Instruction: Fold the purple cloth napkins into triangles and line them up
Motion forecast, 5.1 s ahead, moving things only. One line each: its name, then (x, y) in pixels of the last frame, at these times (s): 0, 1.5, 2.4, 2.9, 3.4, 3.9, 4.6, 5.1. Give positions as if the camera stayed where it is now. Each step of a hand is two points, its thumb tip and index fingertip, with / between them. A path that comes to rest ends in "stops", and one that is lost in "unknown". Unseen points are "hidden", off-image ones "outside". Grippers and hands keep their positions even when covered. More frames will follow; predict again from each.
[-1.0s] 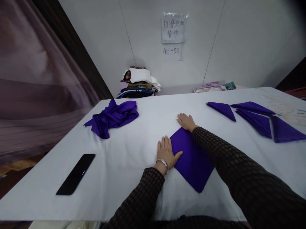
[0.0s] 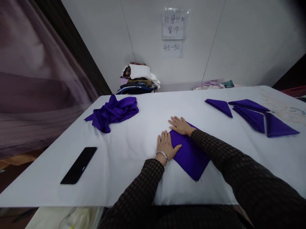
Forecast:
left hand: (181, 144)/(169, 133) (180, 141)/(172, 132) (174, 151)/(163, 140) (173, 153)/(164, 142) (183, 148)/(171, 137) (175, 151)/(165, 141) (176, 146)/(167, 136) (190, 127)/(185, 121)
right hand: (170, 127)/(168, 121) (173, 142)/(170, 132) (173, 142)/(170, 132) (174, 142)/(170, 132) (174, 142)/(171, 133) (174, 142)/(170, 132) (173, 141)/(170, 131) (186, 136)/(185, 126)

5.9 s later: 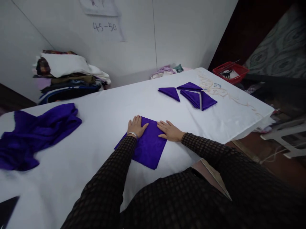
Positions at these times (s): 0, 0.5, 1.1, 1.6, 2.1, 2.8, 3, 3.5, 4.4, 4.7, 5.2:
right hand: (158, 137)/(155, 125) (169, 141)/(165, 130) (157, 126)/(154, 124) (145, 118)/(145, 119) (154, 121)/(153, 122) (169, 126)/(168, 127) (171, 128)/(170, 128) (175, 115)/(174, 117) (156, 121)/(155, 123) (155, 122)/(155, 125) (149, 122)/(148, 121)

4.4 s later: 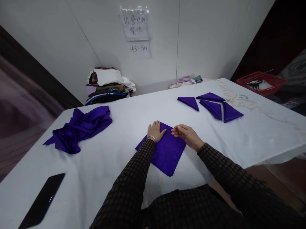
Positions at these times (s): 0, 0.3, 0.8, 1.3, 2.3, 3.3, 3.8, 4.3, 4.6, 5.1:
purple cloth napkin: (164, 148) (164, 148) (164, 148) (164, 148) (164, 148) (164, 148) (164, 145) (164, 140) stops
left hand: (166, 129)/(160, 122) (166, 129)/(160, 122) (166, 129)/(161, 122) (164, 130)/(160, 122) (156, 139)/(148, 132) (140, 159)/(144, 146) (158, 163)/(161, 158) (158, 153)/(160, 153) (162, 157)/(160, 147) (160, 152)/(160, 156)
right hand: (177, 126)/(175, 129) (176, 128)/(175, 131) (169, 127)/(168, 126) (159, 121)/(158, 121) (158, 122)/(160, 118) (164, 120)/(164, 116) (185, 161)/(175, 157) (175, 160)/(171, 153) (172, 150)/(171, 152) (171, 150)/(172, 151)

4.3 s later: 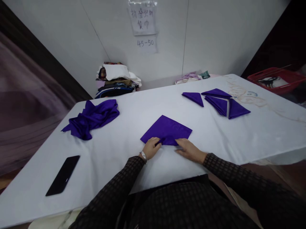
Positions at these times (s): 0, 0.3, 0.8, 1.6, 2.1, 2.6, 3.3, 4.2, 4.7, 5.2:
left hand: (161, 144)/(163, 144) (164, 148)/(163, 139) (163, 143)/(162, 147) (157, 140)/(155, 141) (148, 137)/(147, 133) (146, 137)/(146, 134) (144, 139)/(143, 135) (143, 139)/(141, 135) (141, 139)/(141, 135) (166, 136)/(161, 127)
right hand: (176, 151)/(173, 145) (174, 141)/(173, 144) (173, 141)/(174, 142) (168, 129)/(172, 132) (167, 123)/(168, 125) (166, 122)/(167, 122) (165, 122)/(167, 122) (165, 121)/(167, 116) stops

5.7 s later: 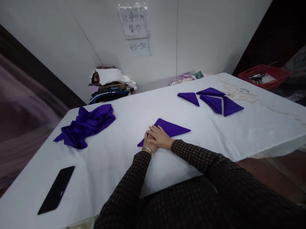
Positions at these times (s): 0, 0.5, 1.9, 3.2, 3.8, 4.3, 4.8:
left hand: (159, 140)/(160, 130) (163, 138)/(158, 129) (163, 138)/(157, 129) (143, 149)/(140, 142) (141, 148)/(141, 149) (142, 151)/(143, 151) (146, 150)/(152, 146)
right hand: (147, 142)/(146, 132) (171, 140)/(166, 131) (188, 129)/(188, 131) (162, 140)/(160, 130) (162, 141)/(160, 131) (166, 143)/(161, 132) (166, 144)/(161, 132)

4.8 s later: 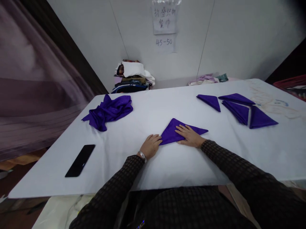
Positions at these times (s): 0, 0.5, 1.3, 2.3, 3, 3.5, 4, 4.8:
purple cloth napkin: (177, 131) (180, 138) (187, 144) (185, 140) stops
left hand: (158, 145)/(164, 142) (174, 162)/(176, 163) (175, 143)/(177, 142) (175, 139)/(173, 135) (173, 137)/(171, 134) (172, 138)/(171, 134) (194, 151)/(194, 139) (194, 154)/(193, 140)
right hand: (178, 143)/(174, 131) (182, 158)/(173, 148) (190, 148)/(185, 149) (194, 133)/(195, 133) (193, 131)/(195, 132) (193, 132)/(195, 133) (193, 131)/(195, 133) (186, 137)/(185, 129)

